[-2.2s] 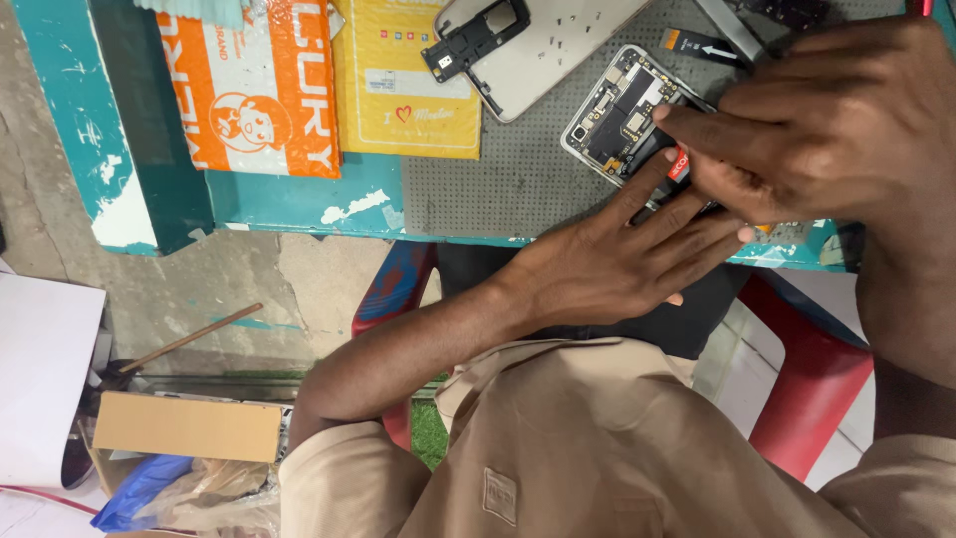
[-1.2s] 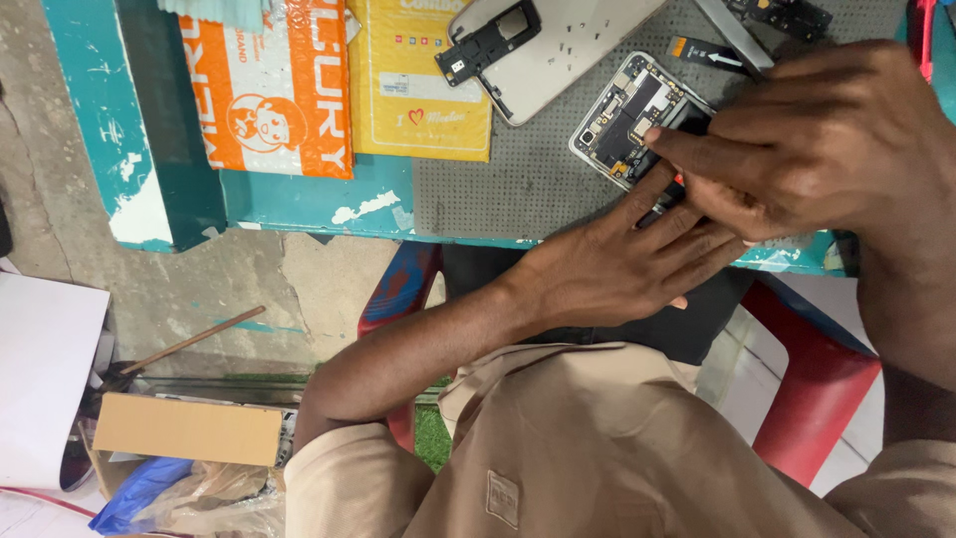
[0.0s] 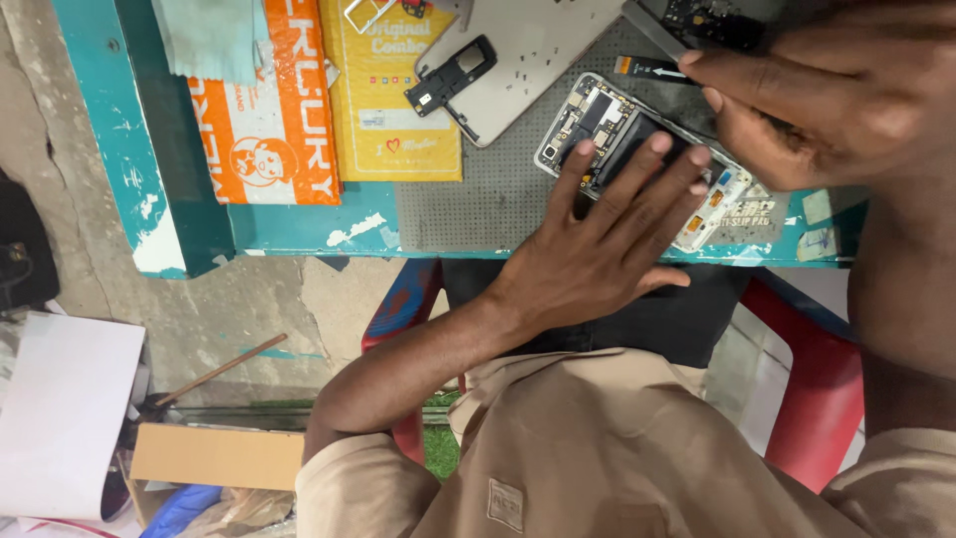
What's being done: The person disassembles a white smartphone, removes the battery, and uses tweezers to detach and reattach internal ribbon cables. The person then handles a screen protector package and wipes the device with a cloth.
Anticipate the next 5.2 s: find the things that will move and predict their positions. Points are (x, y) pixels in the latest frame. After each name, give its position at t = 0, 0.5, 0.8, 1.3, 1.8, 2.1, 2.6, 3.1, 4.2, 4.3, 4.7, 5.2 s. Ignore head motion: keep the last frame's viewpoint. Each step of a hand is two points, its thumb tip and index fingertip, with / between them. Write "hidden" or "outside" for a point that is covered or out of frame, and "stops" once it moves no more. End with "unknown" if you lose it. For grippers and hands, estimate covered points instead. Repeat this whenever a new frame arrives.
opened white smartphone: (642, 161) (652, 160) (655, 170) (680, 178) (677, 178) (685, 189) (678, 185) (681, 188) (686, 181) (687, 177) (685, 183) (685, 185)
left hand: (681, 289)/(692, 183) (688, 251)/(665, 150) (675, 235)/(651, 156) (673, 238)/(653, 164) (663, 220)/(635, 156) (662, 232)/(634, 164) (670, 234)/(632, 160) (674, 240)/(634, 161) (616, 211)/(626, 188) (613, 215)/(627, 186) (618, 211)/(626, 191) (623, 209)/(626, 187)
right hand: (705, 86)/(677, 54) (732, 58)/(714, 47) (740, 87)/(718, 65) (708, 122)/(687, 93) (700, 117)/(679, 96) (704, 156)/(685, 126) (661, 179)/(643, 133) (664, 181)/(640, 134) (689, 172)/(660, 124) (690, 175)/(654, 117) (679, 169)/(641, 82) (713, 143)/(687, 86)

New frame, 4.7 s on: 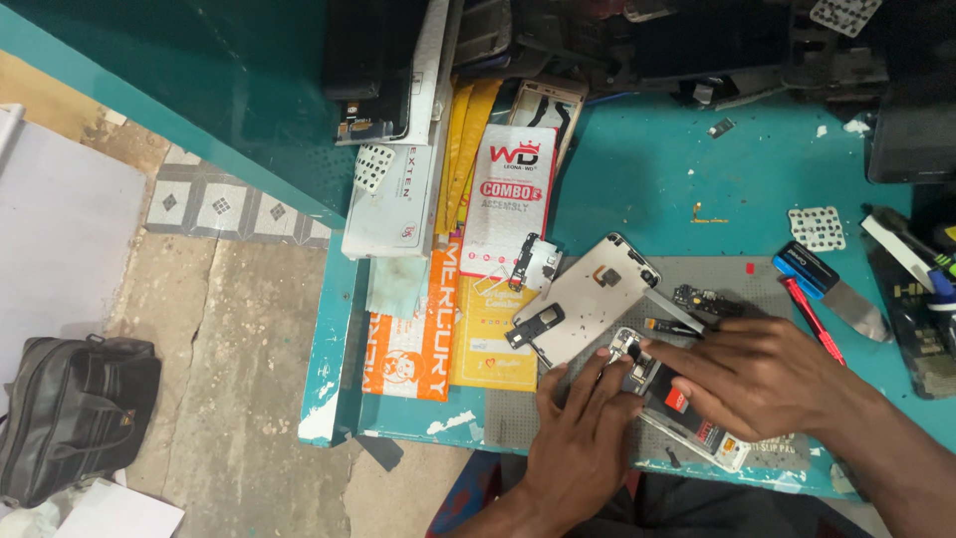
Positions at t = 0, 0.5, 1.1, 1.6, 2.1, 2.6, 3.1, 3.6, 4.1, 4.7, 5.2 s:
opened white smartphone: (672, 399) (672, 400) (673, 395) (663, 387) (669, 390) (662, 390) (661, 388) (670, 388) (665, 389) (654, 388) (647, 388)
black phone battery with red logo: (683, 402) (683, 402) (683, 402) (683, 402) (683, 396) (679, 394) (683, 392) (692, 389) (686, 395) (673, 387) (664, 377)
left hand: (627, 417)/(631, 400) (631, 415)/(631, 397) (632, 402)/(632, 389) (627, 395)/(624, 382) (633, 399)/(628, 386) (633, 403)/(634, 368) (644, 404)/(641, 368) (651, 410)/(636, 366) (647, 408)/(637, 367) (639, 403)/(639, 361) (631, 398)/(627, 353)
right hand: (663, 382)/(632, 328) (684, 371)/(660, 335) (699, 362)/(689, 334) (662, 433)/(685, 375) (668, 416)/(691, 368) (668, 414)/(710, 355) (658, 421)/(745, 352) (676, 426)/(777, 350) (693, 413)/(755, 359) (679, 439)/(700, 402) (665, 400)/(679, 388)

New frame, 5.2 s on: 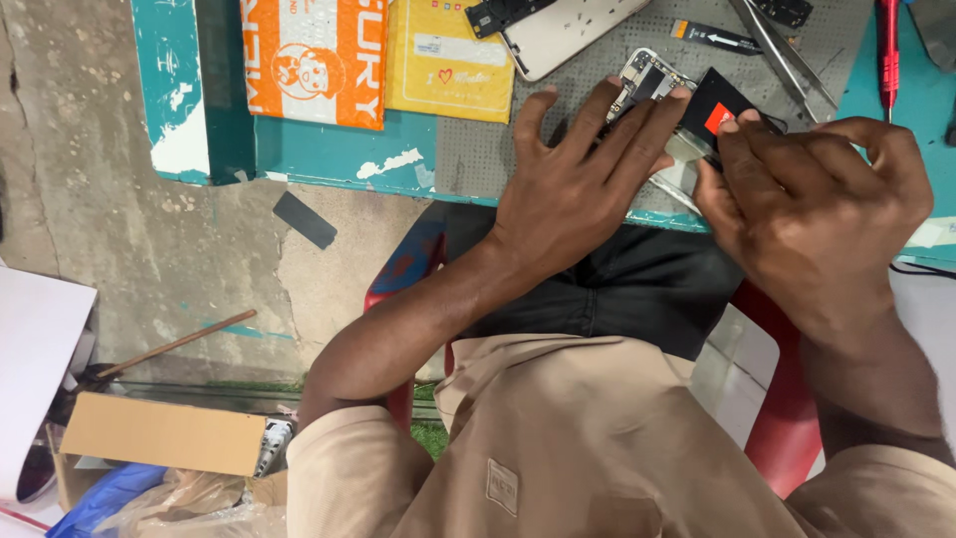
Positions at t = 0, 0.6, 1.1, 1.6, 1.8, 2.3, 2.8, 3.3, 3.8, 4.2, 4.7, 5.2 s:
opened white smartphone: (690, 142) (669, 276) (672, 340) (695, 169) (694, 151) (698, 138) (696, 133) (678, 138) stops
black phone battery with red logo: (726, 124) (703, 259) (705, 322) (742, 144) (754, 131) (842, 39) (912, 59) (891, 86) (882, 91) (891, 84) (879, 89) (877, 177)
left hand: (660, 158)/(675, 88) (650, 284)/(661, 237) (659, 345)/(665, 313) (654, 192)/(663, 174) (656, 182)/(669, 163) (637, 183)/(691, 156) (643, 192)/(668, 179) (647, 192)/(645, 176) (674, 217)/(670, 135) (667, 223)/(680, 143) (661, 227)/(697, 156) (655, 225)/(698, 168)
right hand: (711, 158)/(739, 141) (691, 281)/(706, 266) (700, 344)/(713, 330) (708, 204)/(742, 151) (728, 194)/(758, 129) (894, 53)/(899, 33) outside/(918, 66) (944, 91)/(906, 94) (941, 79)/(895, 83) (944, 76)/(904, 81) (888, 103)/(910, 85) (906, 198)/(900, 181)

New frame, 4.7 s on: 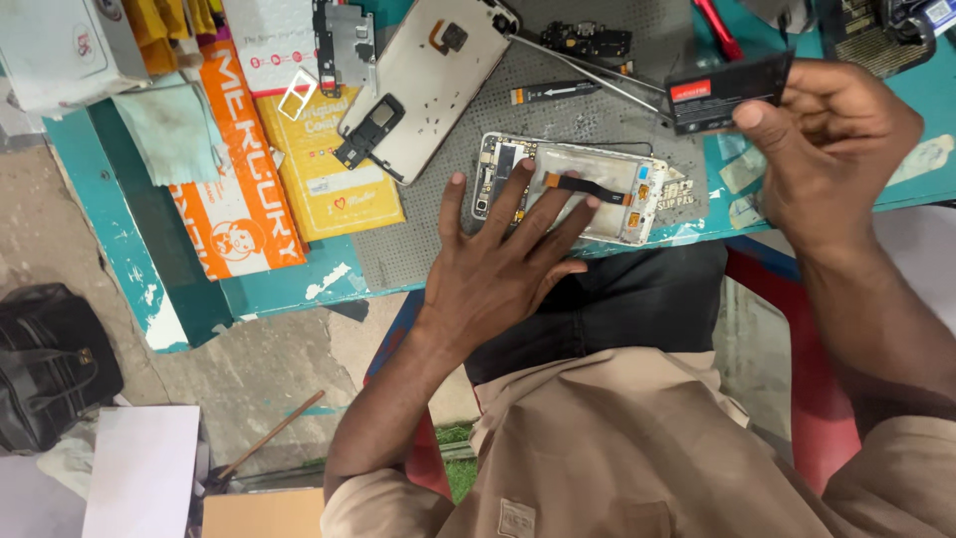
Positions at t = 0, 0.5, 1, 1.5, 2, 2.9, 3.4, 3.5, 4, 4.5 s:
opened white smartphone: (569, 188) (566, 187) (563, 188) (565, 186) (566, 185) (562, 189) (566, 188) (568, 188) (568, 190) (580, 209)
black phone battery with red logo: (727, 94) (824, 135) (785, 155) (757, 119) stops
left hand: (584, 267)/(589, 199) (578, 267)/(591, 212) (549, 267)/(587, 233) (560, 266)/(584, 232) (560, 274)/(588, 236) (553, 274)/(577, 228) (555, 277)/(579, 238) (558, 282)/(572, 250) (562, 281)/(579, 252) (538, 224)/(528, 186)
right hand: (746, 101)/(766, 74) (870, 144)/(853, 130) (794, 185)/(786, 139) (639, 213)/(631, 171) (626, 211)/(640, 190) (651, 258)/(649, 199) (639, 266)/(635, 179) (631, 272)/(622, 175) (621, 256)/(651, 212) (629, 243)/(643, 249)

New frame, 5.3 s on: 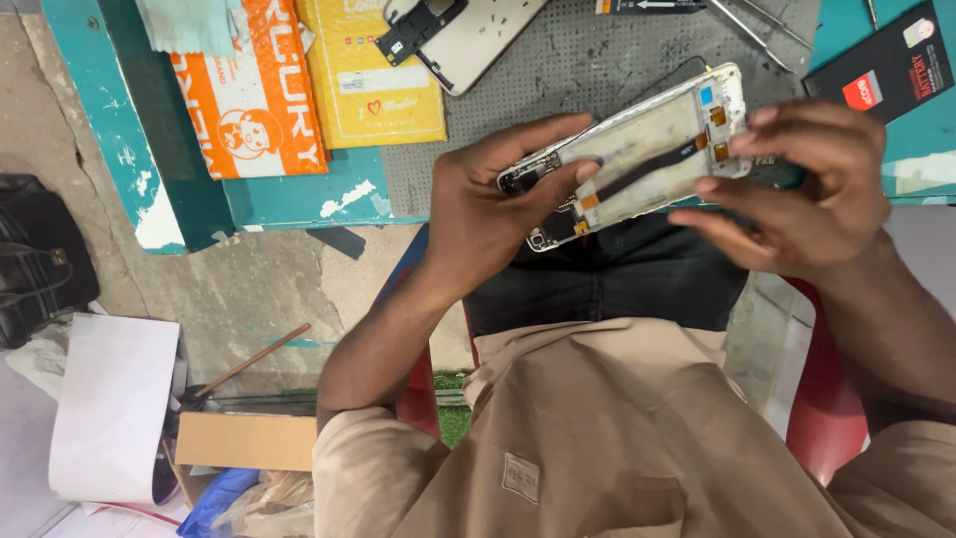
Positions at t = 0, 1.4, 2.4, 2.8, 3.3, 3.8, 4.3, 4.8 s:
opened white smartphone: (627, 158) (649, 171) (626, 188) stops
left hand: (585, 174)/(583, 124) (614, 197)/(602, 140) (599, 169)/(590, 152) (594, 166)/(587, 148) (597, 172)/(592, 144) (605, 186)/(598, 148) stops
right hand: (679, 212)/(707, 180) (664, 216)/(761, 128) (657, 230)/(733, 142) (653, 217)/(690, 174) (642, 212)/(652, 163) (638, 226)/(633, 144) stops

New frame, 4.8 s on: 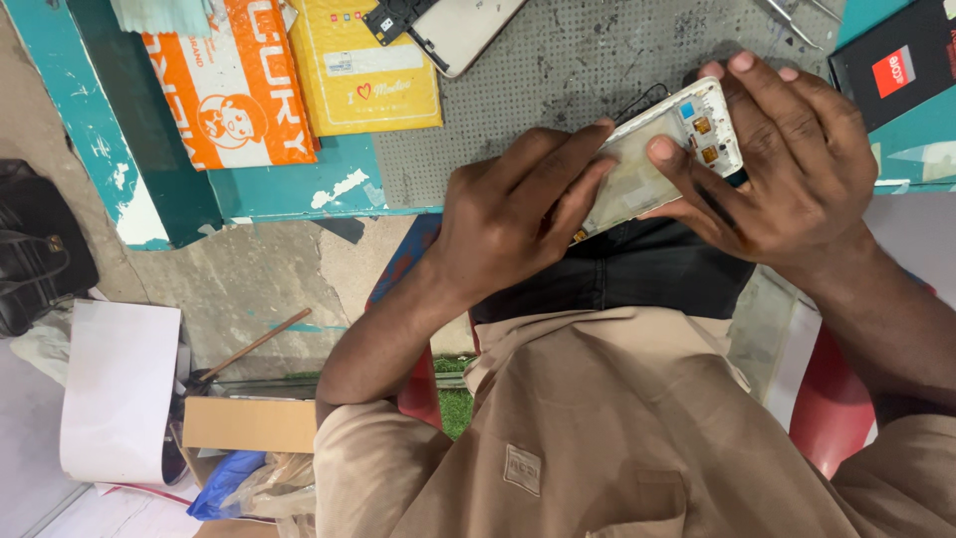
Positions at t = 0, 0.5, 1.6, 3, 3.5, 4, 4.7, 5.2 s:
opened white smartphone: (627, 167) (623, 170) (637, 157) (652, 122) (641, 131) (632, 122) (640, 107) (643, 94)
left hand: (604, 166)/(604, 127) (593, 169)/(606, 124) (576, 177)/(598, 113) (599, 216)/(571, 44) (595, 227)/(573, 47) (583, 209)/(565, 33) (573, 181)/(586, 96) (581, 170)/(592, 124)
right hand: (637, 215)/(641, 133) (639, 201)/(651, 138) (660, 222)/(682, 130) (680, 173)/(715, 103) (672, 190)/(705, 123) (660, 199)/(693, 132) (662, 208)/(694, 140) (661, 209)/(696, 137)

